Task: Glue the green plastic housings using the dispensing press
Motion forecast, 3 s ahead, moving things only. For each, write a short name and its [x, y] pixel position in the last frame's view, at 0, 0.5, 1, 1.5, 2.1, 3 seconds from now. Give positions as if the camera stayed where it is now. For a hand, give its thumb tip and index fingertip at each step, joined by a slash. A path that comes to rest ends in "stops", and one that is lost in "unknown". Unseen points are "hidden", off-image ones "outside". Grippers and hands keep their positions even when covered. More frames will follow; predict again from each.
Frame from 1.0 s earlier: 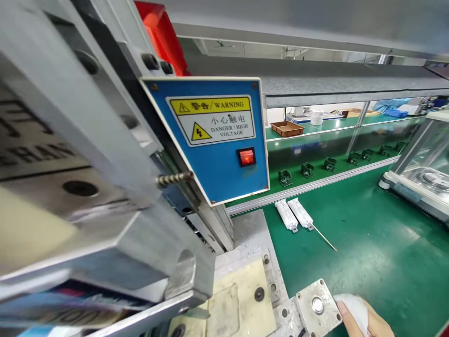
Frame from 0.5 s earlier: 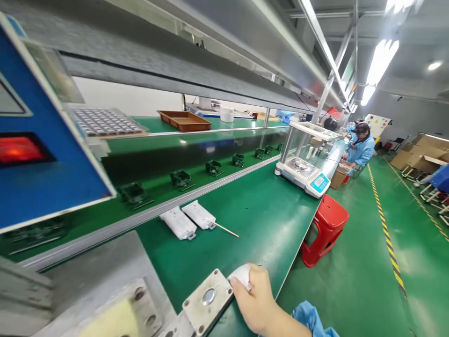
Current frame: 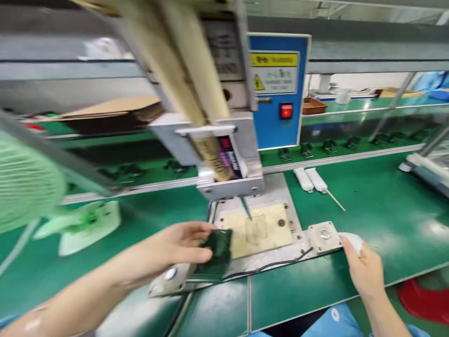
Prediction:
green plastic housing: [214, 255] [253, 224] stops
white wiping cloth: [352, 242] [351, 240] [351, 239] [341, 229] [342, 232] [344, 232]
left hand: [213, 245]/[216, 230] [254, 235]/[249, 213] unknown
right hand: [340, 238]/[336, 238] [340, 237]/[339, 234] [337, 231]/[337, 231] [324, 226]/[329, 223] [325, 227]/[330, 224] [327, 226]/[333, 226]

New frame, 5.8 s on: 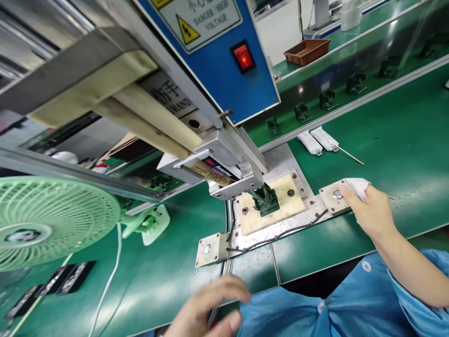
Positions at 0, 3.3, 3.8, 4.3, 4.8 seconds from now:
green plastic housing: [267, 201] [190, 176] hidden hidden hidden
white wiping cloth: [358, 187] hidden hidden hidden [371, 193]
left hand: [243, 308]/[251, 298] [192, 189]/[181, 181] unknown

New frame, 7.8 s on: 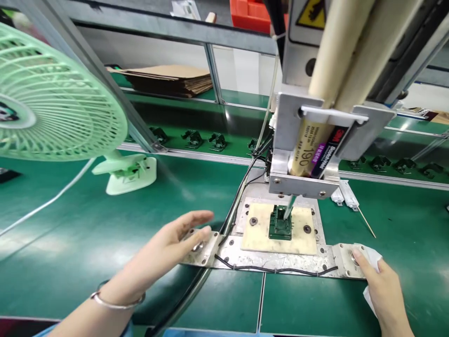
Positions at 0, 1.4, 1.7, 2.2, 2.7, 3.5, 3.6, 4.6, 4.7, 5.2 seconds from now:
green plastic housing: [281, 224] [281, 224] [281, 224] [281, 224] [281, 224] [281, 224] [281, 224] [281, 224] [281, 222] [273, 265]
right hand: [353, 250]/[355, 256] [354, 249]/[356, 253] [355, 249]/[356, 252] [356, 249]/[357, 253] [356, 250]/[357, 254] [356, 250]/[357, 253] [356, 250]/[357, 253] [357, 251]/[359, 255] [357, 251]/[359, 255] [363, 252]/[366, 255]

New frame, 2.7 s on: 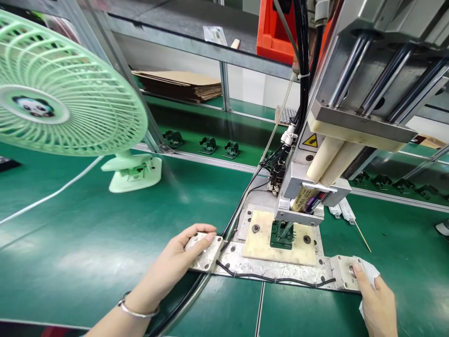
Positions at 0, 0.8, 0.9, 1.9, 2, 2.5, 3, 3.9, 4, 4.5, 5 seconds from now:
green plastic housing: [282, 235] [282, 235] [282, 235] [282, 235] [282, 232] [275, 274] outside [290, 331] [291, 332] [280, 313] outside
white wiping cloth: [370, 274] [371, 275] [370, 275] [372, 276] [372, 276] [374, 277] outside outside outside outside outside
left hand: [217, 233]/[215, 232] [218, 234]/[214, 232] [218, 233]/[214, 231] [281, 248]/[274, 209] [285, 246]/[281, 217] [293, 256]/[279, 264] outside/[297, 305] outside/[291, 303] outside/[290, 303] outside/[278, 268] [278, 327]/outside
right hand: [353, 264]/[353, 269] [354, 264]/[354, 267] [354, 264]/[354, 268] [354, 265]/[356, 270] [354, 265]/[356, 270] [360, 266]/[362, 270] outside outside outside unknown

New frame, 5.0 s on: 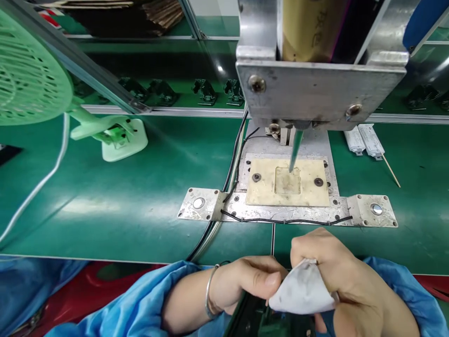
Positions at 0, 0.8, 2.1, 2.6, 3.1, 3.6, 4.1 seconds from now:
green plastic housing: [270, 318] [265, 282] hidden hidden hidden hidden hidden
green plastic housing: hidden hidden hidden hidden [258, 211] [286, 175] [286, 181]
white wiping cloth: [303, 290] hidden hidden hidden [395, 230] [397, 231] [397, 214]
left hand: [276, 275]/[276, 309] [257, 271]/[302, 262] unknown

